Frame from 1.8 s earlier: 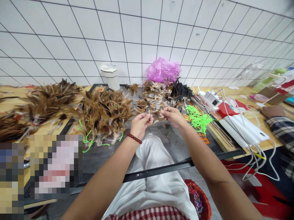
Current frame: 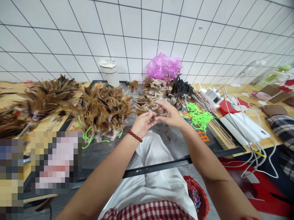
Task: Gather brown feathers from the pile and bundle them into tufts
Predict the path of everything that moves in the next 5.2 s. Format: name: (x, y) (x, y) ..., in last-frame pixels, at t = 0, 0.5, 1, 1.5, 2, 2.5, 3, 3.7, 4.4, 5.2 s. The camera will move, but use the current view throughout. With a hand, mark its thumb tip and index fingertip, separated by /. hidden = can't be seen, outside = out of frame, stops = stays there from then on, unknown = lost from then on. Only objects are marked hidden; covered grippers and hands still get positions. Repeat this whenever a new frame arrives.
small tuft of brown feathers: (149, 110) (145, 106) (150, 109) (149, 112) (145, 106) (141, 105) (149, 107) (149, 110) (143, 104) (146, 106)
left hand: (154, 113)/(155, 114) (148, 108)/(149, 109) (154, 113)/(156, 114) (160, 117)/(162, 120) (151, 110)/(151, 111) (145, 108)/(146, 110) (153, 111)/(153, 113) (158, 116)/(159, 118) (149, 108)/(150, 110) (153, 112)/(152, 113)
right hand: (158, 118)/(155, 103) (166, 114)/(163, 114) (153, 118)/(153, 106) (157, 114)/(158, 116) (167, 109)/(165, 110) (164, 111)/(162, 111) (155, 112)/(158, 108) (155, 112)/(156, 116) (160, 109)/(160, 107) (157, 112)/(158, 112)

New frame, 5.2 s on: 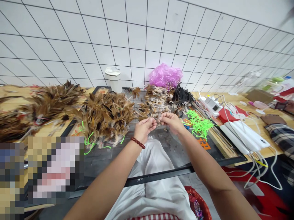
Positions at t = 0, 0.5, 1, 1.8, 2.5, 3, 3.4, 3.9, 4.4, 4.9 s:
small tuft of brown feathers: (149, 112) (152, 115) (150, 115) (146, 111) (151, 115) (153, 116) (152, 112) (143, 109) (146, 109) (147, 111)
left hand: (155, 119)/(154, 120) (158, 122)/(158, 123) (158, 120)/(158, 121) (152, 115)/(151, 116) (156, 120)/(156, 121) (161, 125)/(161, 127) (157, 120)/(157, 121) (149, 114)/(148, 115) (152, 115)/(152, 116) (153, 117)/(153, 119)
right hand: (159, 119)/(160, 119) (158, 122)/(158, 120) (161, 116)/(160, 118) (160, 117)/(161, 118) (155, 122)/(157, 122) (158, 121)/(159, 122) (155, 126)/(155, 112) (158, 126)/(158, 123) (161, 116)/(164, 119) (161, 115)/(162, 116)

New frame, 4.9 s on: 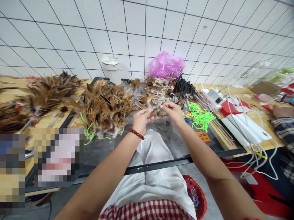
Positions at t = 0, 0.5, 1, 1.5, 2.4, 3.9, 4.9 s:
small tuft of brown feathers: (147, 102) (152, 102) (154, 105) (145, 102) (148, 102) (149, 104) (141, 99)
left hand: (153, 109)/(152, 110) (156, 111)/(156, 113) (158, 113)/(158, 114) (152, 109)/(151, 109) (154, 110)/(155, 111) (155, 112)/(157, 112) (147, 106)/(148, 107)
right hand: (161, 106)/(162, 108) (165, 104)/(166, 107) (158, 110)/(158, 111) (155, 116)/(152, 115) (155, 117)/(156, 106) (154, 116)/(157, 101) (160, 109)/(163, 110)

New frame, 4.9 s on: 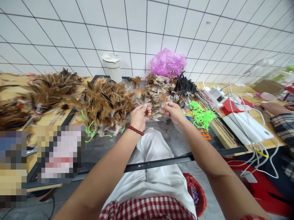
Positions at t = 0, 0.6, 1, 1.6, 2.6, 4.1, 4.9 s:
small tuft of brown feathers: (142, 97) (155, 102) (155, 103) (151, 101) (159, 104) (150, 99) (146, 98)
left hand: (148, 104)/(149, 104) (160, 111)/(159, 113) (160, 111)/(160, 115) (156, 108)/(156, 111) (163, 113)/(165, 116) (157, 108)/(157, 110) (152, 105)/(153, 107)
right hand: (161, 107)/(164, 108) (158, 110)/(159, 109) (160, 110)/(160, 114) (160, 108)/(160, 108) (158, 109)/(161, 113) (157, 110)/(158, 98) (161, 110)/(159, 111)

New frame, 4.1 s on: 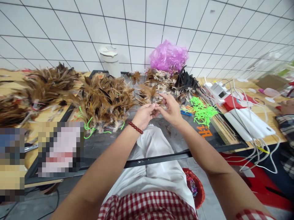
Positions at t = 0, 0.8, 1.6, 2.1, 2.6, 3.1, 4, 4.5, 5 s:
small tuft of brown feathers: (149, 95) (145, 94) (145, 96) (144, 94) (145, 96) (148, 98) (138, 93) (148, 96) (151, 97)
left hand: (157, 104)/(157, 106) (151, 101)/(153, 104) (151, 104)/(153, 105) (149, 101)/(151, 103) (152, 103)/(154, 105) (155, 106)/(156, 107) (147, 98)/(147, 101) (154, 106)/(156, 107) (157, 106)/(157, 109)
right hand: (157, 106)/(158, 94) (161, 106)/(159, 107) (158, 112)/(155, 113) (159, 104)/(160, 100) (158, 103)/(159, 100) (159, 102)/(161, 105) (158, 109)/(156, 109) (160, 102)/(161, 106) (158, 103)/(159, 106)

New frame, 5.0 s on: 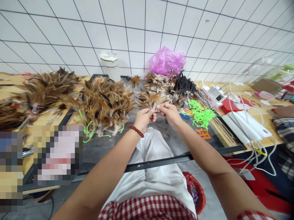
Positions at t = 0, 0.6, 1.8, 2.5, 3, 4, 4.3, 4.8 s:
small tuft of brown feathers: (150, 101) (153, 102) (139, 94) (143, 100) (151, 102) (136, 96) (138, 97) (150, 100)
left hand: (156, 109)/(156, 112) (160, 112)/(159, 115) (147, 101)/(147, 103) (151, 106)/(152, 107) (158, 110)/(158, 112) (144, 100)/(144, 102) (146, 102)/(147, 104) (157, 109)/(156, 111)

